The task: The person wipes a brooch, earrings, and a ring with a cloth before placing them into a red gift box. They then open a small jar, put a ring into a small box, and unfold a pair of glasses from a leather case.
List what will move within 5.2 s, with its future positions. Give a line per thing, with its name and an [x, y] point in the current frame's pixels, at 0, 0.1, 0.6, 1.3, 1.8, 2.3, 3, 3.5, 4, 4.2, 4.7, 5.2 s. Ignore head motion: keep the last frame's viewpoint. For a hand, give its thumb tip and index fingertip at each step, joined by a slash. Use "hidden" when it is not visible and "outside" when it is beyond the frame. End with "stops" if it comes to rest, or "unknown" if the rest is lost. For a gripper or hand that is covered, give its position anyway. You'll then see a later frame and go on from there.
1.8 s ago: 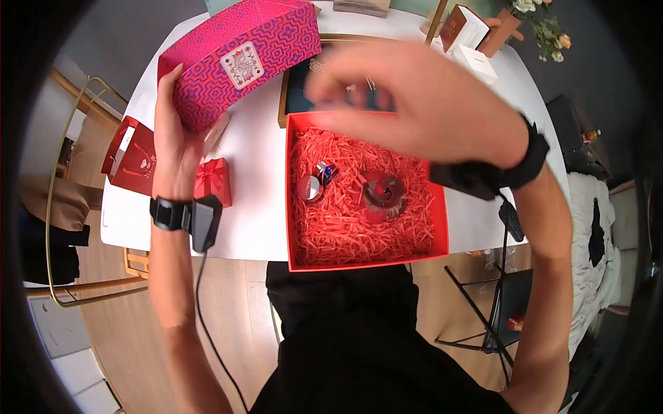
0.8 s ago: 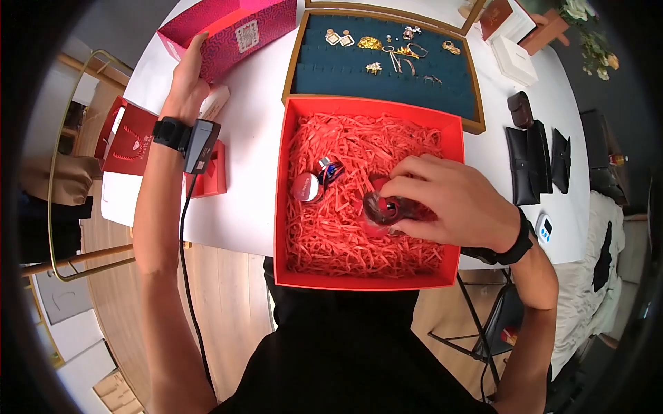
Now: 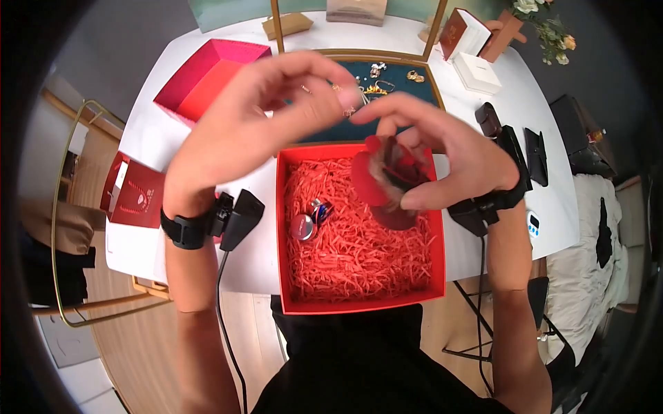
dark red fabric flower brooch: [391, 181] [392, 182] [434, 94] [397, 64] [363, 50] [374, 61] [382, 52] [364, 58] [357, 76] [358, 78] [378, 81] [373, 84]
small hoop earring with rhinestone drop: hidden hidden [400, 108] [400, 108] [400, 108] [371, 71] [373, 61] [356, 70] [358, 65] [361, 65] [371, 68] [366, 73]
left hand: [340, 100]/[347, 85] [360, 152]/[366, 86] [392, 146]/[385, 136] [375, 107]/[354, 47] [348, 77]/[344, 45] [349, 71]/[353, 45] [354, 83]/[360, 62] [350, 86]/[346, 67] [348, 73]/[350, 56] [352, 73]/[354, 55] [350, 67]/[352, 59] [352, 70]/[352, 67]
right hand: [403, 203]/[382, 140] [401, 208]/[371, 144] [465, 140]/[388, 63] [395, 114]/[377, 35] [376, 91]/[385, 43] [388, 64]/[391, 52] [394, 59]/[393, 51] [375, 66]/[376, 58] [379, 80]/[378, 68] [380, 76]/[378, 66] [389, 78]/[387, 68] [379, 92]/[382, 71]

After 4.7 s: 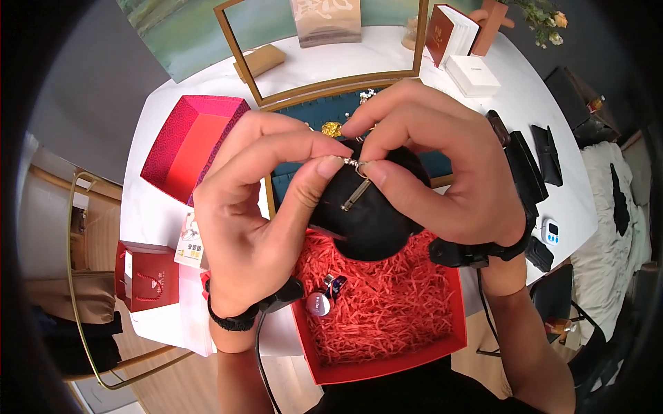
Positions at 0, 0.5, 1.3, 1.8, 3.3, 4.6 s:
dark red fabric flower brooch: [369, 202] [362, 204] [369, 191] [368, 180] [331, 145] [322, 148]
small hoop earring with rhinestone drop: [356, 166] [351, 172] [348, 162] [368, 154] [357, 174] [357, 157]
left hand: [329, 165]/[329, 152] [333, 171]/[331, 163] [331, 165]/[337, 159] [333, 209]/[340, 105] [318, 176]/[288, 138] [325, 182]/[322, 148]
right hand: [382, 170]/[377, 158] [373, 191]/[372, 163] [376, 172]/[360, 151] [382, 169]/[364, 153] [374, 197]/[376, 159] [378, 160]/[378, 157]

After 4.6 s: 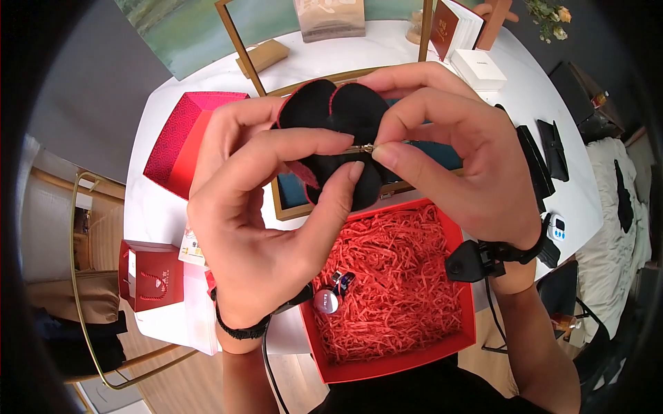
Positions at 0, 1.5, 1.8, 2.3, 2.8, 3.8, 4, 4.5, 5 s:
dark red fabric flower brooch: [334, 140] [349, 167] [330, 163] [328, 160] [332, 158] [322, 156] [323, 162] [354, 194] [356, 201]
small hoop earring with rhinestone drop: [369, 149] [373, 159] [370, 156] [370, 173] [370, 171] [349, 161] [351, 157] [364, 162] [361, 167]
left hand: [336, 176]/[334, 139] [363, 197]/[356, 154] [348, 188]/[339, 149] [350, 187]/[340, 166] [344, 187]/[340, 156] [331, 169]/[322, 152] [328, 173]/[322, 155] [333, 179]/[338, 169] [342, 177]/[349, 166]
right hand: [391, 153]/[392, 149] [401, 161]/[400, 151] [399, 156]/[397, 145] [401, 181]/[397, 162] [405, 179]/[403, 166] [378, 174]/[373, 155] [381, 170]/[377, 149] [391, 152]/[387, 140] [397, 168]/[381, 156]

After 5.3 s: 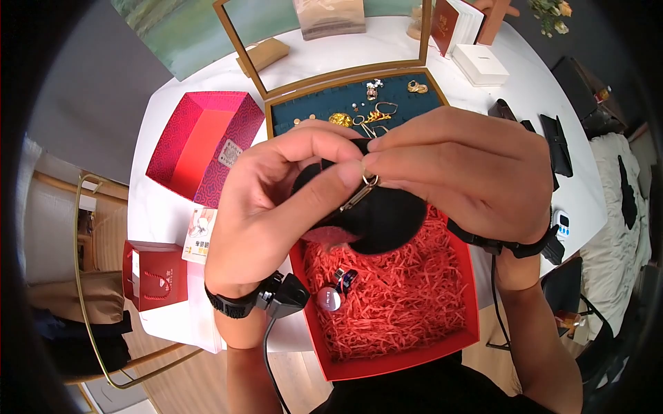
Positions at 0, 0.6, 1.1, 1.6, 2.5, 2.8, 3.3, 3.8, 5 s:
dark red fabric flower brooch: [363, 203] [341, 199] [339, 199] [341, 214] [355, 231] [419, 261] stops
small hoop earring with rhinestone drop: [370, 178] [364, 187] [361, 191] [364, 204] [370, 205] [382, 152] [356, 162] [368, 167] [363, 163]
left hand: [351, 175]/[359, 169] [340, 221]/[351, 178] [334, 211]/[331, 170] [338, 220]/[343, 188] [339, 227]/[346, 206] [363, 198]/[364, 182] [356, 177]/[342, 158] [357, 185]/[355, 167] [334, 158]/[360, 164]
right hand: [402, 172]/[385, 159] [388, 189]/[379, 166] [385, 194]/[373, 175] [386, 201]/[382, 193] [385, 194]/[382, 194] [397, 151]/[385, 142] [372, 156]/[357, 152] [382, 168]/[373, 163] [385, 151]/[374, 144]

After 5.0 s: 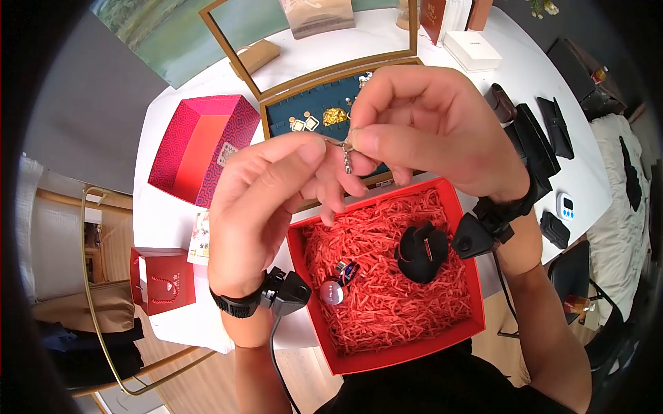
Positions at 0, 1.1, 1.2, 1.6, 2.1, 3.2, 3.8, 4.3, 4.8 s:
small hoop earring with rhinestone drop: [345, 153] [356, 159] [356, 158] [346, 140] [355, 143] [389, 130] [405, 277] [415, 262] hidden
left hand: [315, 151]/[345, 155] [331, 179]/[349, 172] [330, 174]/[346, 172] [331, 161]/[341, 156] [302, 171]/[342, 158] [328, 162]/[335, 149] [184, 199]/[195, 187] [277, 255]/[293, 226] [311, 283]/[322, 253]
right hand: [366, 140]/[356, 134] [368, 186]/[337, 139] [372, 172]/[342, 136] [369, 147]/[348, 129] [368, 139]/[356, 129] [402, 135]/[401, 118] [422, 278]/[419, 273] [428, 261]/[428, 255] [368, 274]/[354, 267]

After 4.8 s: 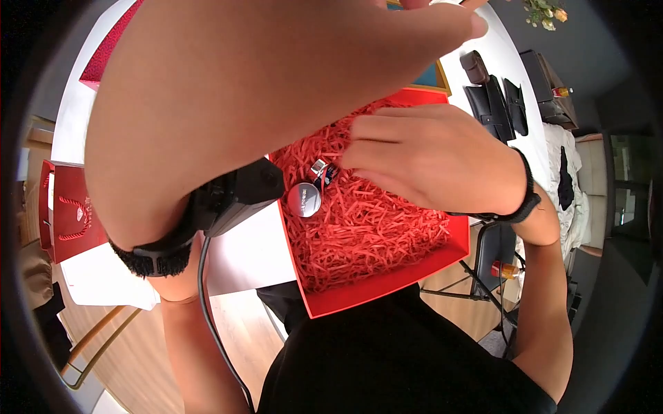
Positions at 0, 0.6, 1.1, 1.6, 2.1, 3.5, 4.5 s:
small blue glass jar: [305, 201] [326, 197] [456, 57] outside outside outside [385, 144]
round silver jar lid: [304, 200] [326, 193] [475, 41] outside outside outside hidden
left hand: [484, 72]/[456, 59] outside/[415, 1] [464, 91]/[464, 20] [493, 8]/[458, 6] unknown
right hand: [378, 167]/[363, 156] [348, 202]/[339, 175] [480, 58]/[465, 32] outside/[485, 29] unknown

